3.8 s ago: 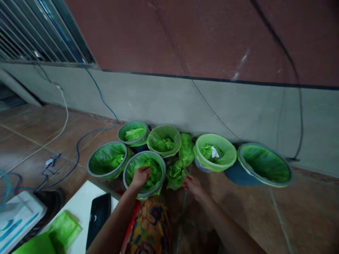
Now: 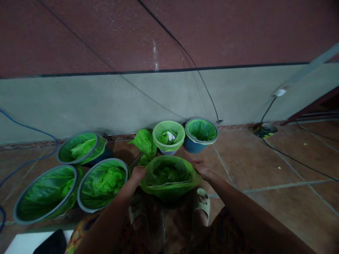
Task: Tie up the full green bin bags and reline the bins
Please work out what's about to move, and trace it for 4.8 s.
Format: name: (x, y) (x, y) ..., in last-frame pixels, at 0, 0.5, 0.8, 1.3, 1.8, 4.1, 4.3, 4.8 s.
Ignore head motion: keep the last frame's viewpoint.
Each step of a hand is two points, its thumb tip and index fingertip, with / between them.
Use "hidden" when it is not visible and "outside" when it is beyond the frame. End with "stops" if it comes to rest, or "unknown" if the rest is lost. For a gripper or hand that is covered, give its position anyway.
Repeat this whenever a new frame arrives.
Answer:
green drawstring bin bag with rubbish: (169, 176) (170, 176) (170, 177) (169, 175) (171, 174) (171, 167) (168, 168) (168, 169)
black round bin: (171, 200) (176, 195) stops
left hand: (147, 172)/(149, 171) (145, 163)/(145, 162) (151, 162)/(151, 166) (143, 161)/(145, 158) (152, 156)/(149, 157) (185, 187)/(186, 188) (182, 184)/(183, 186) (184, 177)/(183, 180)

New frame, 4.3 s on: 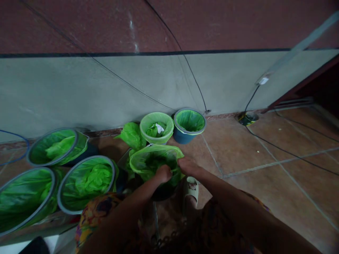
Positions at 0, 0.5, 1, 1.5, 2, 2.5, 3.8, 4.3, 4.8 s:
green drawstring bin bag with rubbish: (155, 162) (155, 163) (154, 162) (156, 168) (157, 171) (159, 175) (169, 183) (159, 173) (157, 176)
left hand: (171, 175)/(171, 178) (172, 169)/(170, 173) (173, 167)/(170, 174) (148, 147)/(149, 146) (147, 130)/(150, 132) (160, 140)/(160, 124) (179, 168)/(178, 173) (162, 149)/(162, 154) (159, 154)/(161, 153)
right hand: (182, 168)/(180, 169) (174, 168)/(175, 168) unknown

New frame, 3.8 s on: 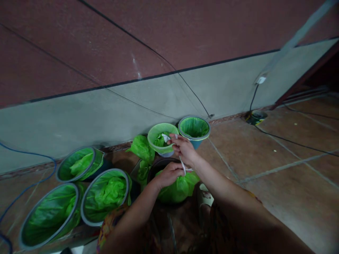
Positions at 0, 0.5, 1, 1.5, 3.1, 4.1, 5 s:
green drawstring bin bag with rubbish: (179, 187) (169, 180) (167, 182) (170, 182) (166, 179) (169, 183) (169, 184)
left hand: (187, 172)/(187, 178) (169, 157)/(170, 161) (167, 162)/(169, 160) (166, 159)/(171, 158) (160, 153)/(157, 159) (171, 156)/(170, 161) (167, 160)/(169, 157)
right hand: (171, 139)/(171, 136) (170, 156)/(170, 155) (171, 163)/(177, 168) (167, 160)/(166, 160) (185, 138)/(186, 139) (165, 160)/(166, 161) (168, 161)/(170, 165)

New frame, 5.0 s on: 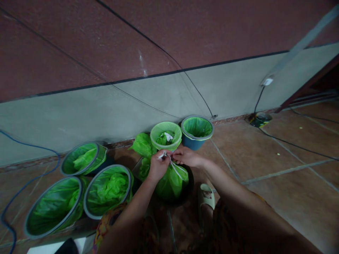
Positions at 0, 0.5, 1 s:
left hand: (170, 157)/(172, 155) (169, 159)/(170, 157) (166, 165)/(167, 162)
right hand: (171, 158)/(173, 163) (174, 158)/(176, 163) (174, 176)/(169, 167)

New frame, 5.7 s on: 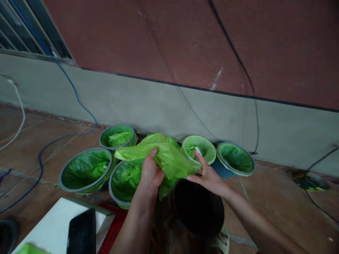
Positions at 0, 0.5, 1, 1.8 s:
empty green bin liner: (162, 157) (220, 177) (227, 198) (248, 212)
left hand: (159, 147)/(166, 145) (195, 158)/(187, 153) (201, 166)/(196, 173) (250, 216)/(247, 220)
right hand: (189, 175)/(191, 154) (254, 172)/(248, 171) (258, 187)/(254, 178) (255, 192)/(243, 187)

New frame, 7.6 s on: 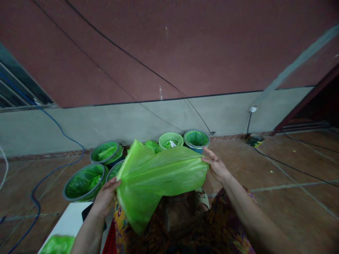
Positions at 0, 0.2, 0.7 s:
empty green bin liner: (158, 176) (161, 175) (173, 166)
left hand: (124, 182)/(122, 177) (123, 176)/(121, 165) (133, 173)/(132, 160)
right hand: (200, 158)/(201, 148) (206, 157)/(203, 151) (215, 163)/(208, 156)

